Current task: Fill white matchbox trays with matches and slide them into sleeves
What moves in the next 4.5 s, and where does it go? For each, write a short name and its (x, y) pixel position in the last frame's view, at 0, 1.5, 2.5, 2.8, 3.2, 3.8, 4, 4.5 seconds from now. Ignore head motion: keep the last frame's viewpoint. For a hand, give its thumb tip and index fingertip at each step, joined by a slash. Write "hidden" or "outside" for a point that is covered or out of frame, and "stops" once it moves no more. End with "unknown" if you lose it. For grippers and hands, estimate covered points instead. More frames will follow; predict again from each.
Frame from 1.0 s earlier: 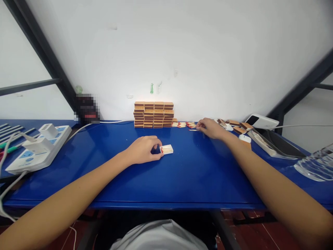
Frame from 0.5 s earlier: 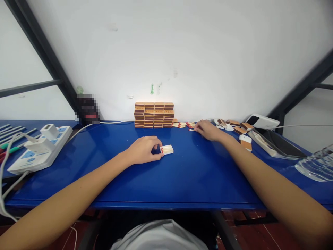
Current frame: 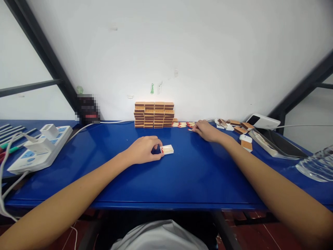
red-tipped wooden match: (190, 130) (183, 127) (177, 134) (166, 147) hidden hidden hidden hidden
small bunch of red-tipped matches: hidden hidden hidden hidden hidden (180, 128) (180, 131) (171, 143)
right hand: (192, 129)/(194, 132) (186, 130)/(182, 129) (180, 133)/(180, 136) (168, 145)/(169, 147) (182, 130)/(179, 131) (184, 129)/(181, 129) (182, 130)/(183, 132) (173, 140)/(174, 143)

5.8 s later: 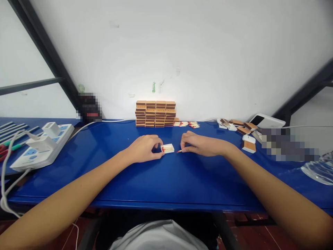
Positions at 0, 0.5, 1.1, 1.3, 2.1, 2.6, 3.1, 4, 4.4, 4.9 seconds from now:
small bunch of red-tipped matches: (180, 151) (167, 148) hidden hidden hidden hidden hidden hidden hidden hidden
red-tipped wooden match: hidden hidden hidden (183, 125) (179, 131) (168, 147) hidden hidden hidden hidden
right hand: (180, 149)/(184, 152) (169, 146)/(169, 149) (189, 128)/(184, 126) (188, 128)/(183, 126) (182, 130)/(182, 132) (170, 146)/(170, 147) (173, 139)/(174, 141) (199, 127)/(198, 128) stops

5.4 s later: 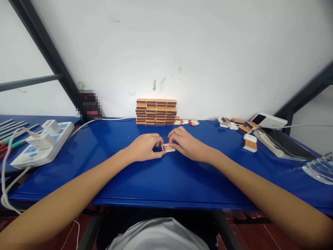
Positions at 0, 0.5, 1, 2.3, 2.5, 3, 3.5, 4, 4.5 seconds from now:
red-tipped wooden match: hidden hidden hidden (197, 132) (195, 130) (168, 146) hidden hidden hidden
right hand: (170, 144)/(171, 147) (170, 146)/(171, 148) (200, 123)/(195, 123) (200, 132)/(202, 134) (196, 131)/(199, 133) (171, 144)/(172, 147) (187, 133)/(188, 136) (201, 129)/(200, 130) (198, 128)/(199, 131)

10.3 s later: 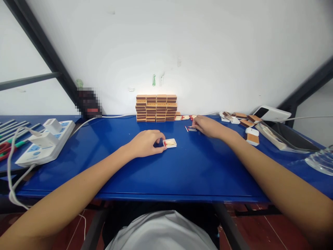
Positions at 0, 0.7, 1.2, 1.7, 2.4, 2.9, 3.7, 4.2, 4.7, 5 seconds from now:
small bunch of red-tipped matches: (191, 127) (170, 141) (170, 142) hidden hidden hidden hidden hidden hidden hidden
red-tipped wooden match: (192, 130) hidden hidden (191, 129) (190, 131) (178, 133) hidden hidden hidden hidden
right hand: (194, 125)/(195, 128) (174, 138)/(174, 140) (173, 139)/(175, 141) (194, 130)/(195, 129) (192, 131)/(193, 131) (182, 132)/(184, 135) (185, 129)/(190, 132) (196, 122)/(198, 125) stops

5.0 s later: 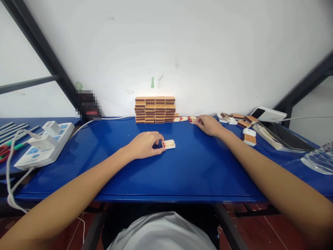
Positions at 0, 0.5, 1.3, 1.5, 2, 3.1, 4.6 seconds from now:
red-tipped wooden match: (193, 123) (172, 137) (169, 142) stops
right hand: (195, 123)/(196, 125) (176, 135)/(178, 137) (173, 140)/(172, 142) stops

